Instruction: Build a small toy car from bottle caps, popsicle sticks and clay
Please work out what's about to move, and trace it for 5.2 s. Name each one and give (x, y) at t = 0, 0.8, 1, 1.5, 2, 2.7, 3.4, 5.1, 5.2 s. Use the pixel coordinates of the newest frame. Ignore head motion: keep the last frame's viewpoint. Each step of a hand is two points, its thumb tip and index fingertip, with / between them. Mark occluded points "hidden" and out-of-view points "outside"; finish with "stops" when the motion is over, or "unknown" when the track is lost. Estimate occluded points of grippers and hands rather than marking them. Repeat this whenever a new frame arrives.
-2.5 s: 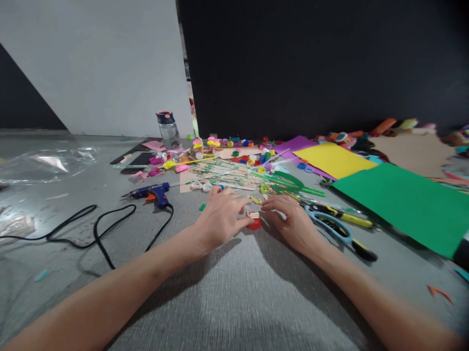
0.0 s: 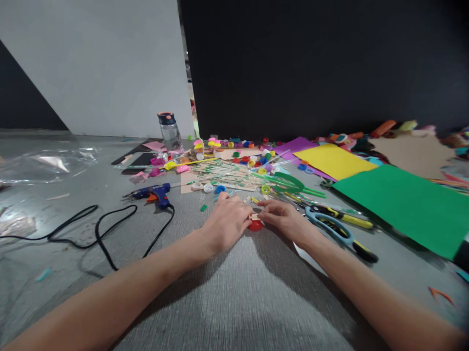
toy car with red bottle-cap wheels and green stick body: (254, 224) (253, 225) (253, 224) (253, 224) (253, 225) (236, 223) stops
left hand: (254, 218)/(250, 223) (253, 217)/(249, 224) (254, 217)/(249, 225) (253, 220)/(249, 223) (255, 223)/(250, 219) (234, 173)/(236, 174) (234, 201)/(235, 184) unknown
right hand: (258, 213)/(261, 223) (254, 213)/(258, 223) (254, 213)/(259, 223) (256, 213)/(263, 224) (255, 213)/(264, 224) (267, 205)/(264, 213) (262, 217)/(259, 213) unknown

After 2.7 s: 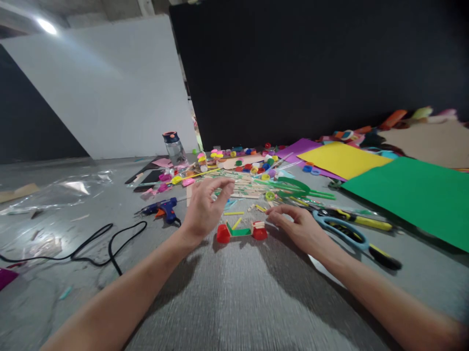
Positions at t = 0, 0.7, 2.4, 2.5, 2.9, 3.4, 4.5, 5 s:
toy car with red bottle-cap wheels and green stick body: (241, 232) (241, 232) (241, 232) (241, 232) (241, 232) (241, 232) (240, 231) (241, 215)
left hand: (233, 184)/(235, 185) (236, 212)/(236, 194) unknown
right hand: (270, 213)/(269, 221) (267, 226)/(263, 222) unknown

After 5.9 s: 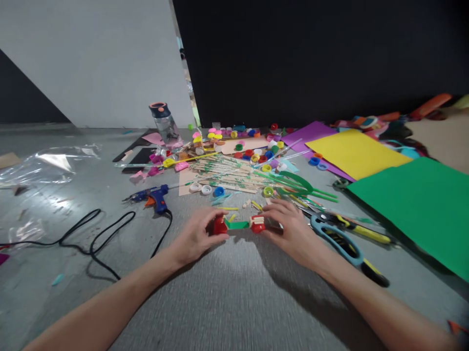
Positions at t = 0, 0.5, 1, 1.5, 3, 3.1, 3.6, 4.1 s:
left hand: (229, 235)/(228, 215) (229, 241)/(230, 214) (227, 230)/(225, 210) (198, 199)/(200, 208) (236, 223)/(234, 224) (235, 223)/(234, 224) (223, 237)/(224, 209) (224, 236)/(223, 226)
right hand: (262, 228)/(258, 220) (263, 229)/(260, 221) (263, 223)/(261, 217) (249, 261)/(249, 264) (236, 284)/(240, 284) (236, 284)/(239, 283) (240, 277)/(241, 279) (272, 213)/(271, 209)

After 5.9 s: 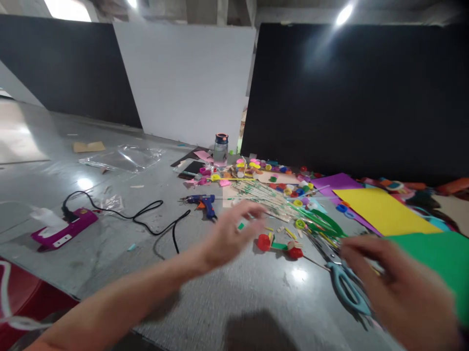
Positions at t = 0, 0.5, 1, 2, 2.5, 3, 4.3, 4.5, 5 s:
pink clay in a small clear bag: (224, 182) (224, 182) (224, 182) (224, 182) (225, 178) (226, 173) (268, 303) (274, 304) (275, 299)
left hand: (263, 222)/(266, 218) (274, 212)/(268, 234) (272, 185)/(270, 186) (225, 177)/(225, 172) (232, 184)/(231, 178) (233, 170)/(230, 168) (281, 283)/(277, 286) (281, 280)/(274, 285) (282, 278)/(274, 279)
right hand: (342, 251)/(335, 249) (299, 253)/(291, 245) (345, 228)/(337, 221) unknown

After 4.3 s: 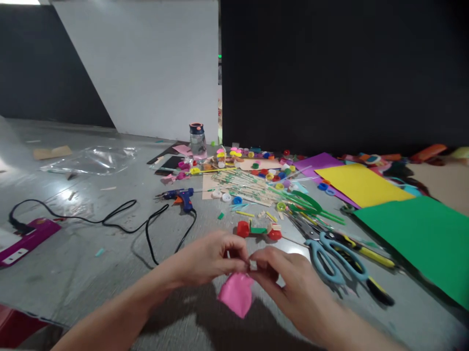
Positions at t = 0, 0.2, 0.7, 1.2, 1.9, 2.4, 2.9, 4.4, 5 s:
pink clay in a small clear bag: (237, 292) (244, 293) (246, 287) (250, 294) (265, 293) (264, 294) (266, 298) (261, 303) (256, 283)
left hand: (249, 270)/(245, 274) (249, 267)/(243, 273) (252, 265)/(244, 267) (248, 267)/(245, 270) (260, 268)/(254, 274) (256, 272)/(255, 274) (251, 282)/(255, 280) (255, 270)/(253, 268) (247, 265)/(260, 271)
right hand: (254, 269)/(254, 275) (255, 272)/(250, 276) (253, 265)/(251, 266) (250, 267)/(249, 275) (264, 272)/(259, 276) (271, 276)/(262, 277) (264, 280)/(259, 280) (267, 296)/(254, 285) (262, 270)/(262, 270)

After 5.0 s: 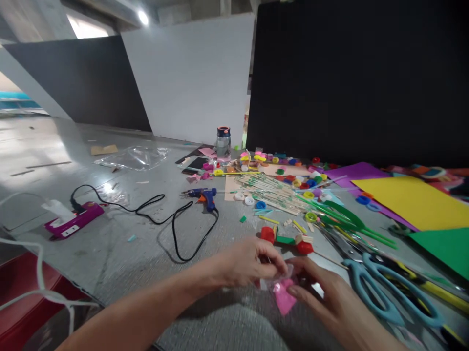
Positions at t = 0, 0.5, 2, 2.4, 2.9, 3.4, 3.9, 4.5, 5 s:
pink clay in a small clear bag: (284, 294) (293, 278) (298, 280) (298, 273) (298, 276) (298, 270) (299, 267) (298, 301) (297, 295)
left hand: (274, 272)/(289, 281) (286, 273)/(285, 265) (295, 283)/(292, 269) (292, 272)/(290, 262) (300, 275)/(295, 262) (291, 263)/(291, 254) (291, 251)/(282, 254) (296, 276)/(290, 282) (293, 272)/(284, 278)
right hand: (292, 281)/(291, 281) (297, 269)/(295, 285) (295, 262)/(299, 283) (301, 255)/(299, 272) (300, 260)/(296, 276) (302, 257)/(302, 274) (305, 259)/(302, 269) (302, 264)/(307, 284) (303, 263)/(309, 282)

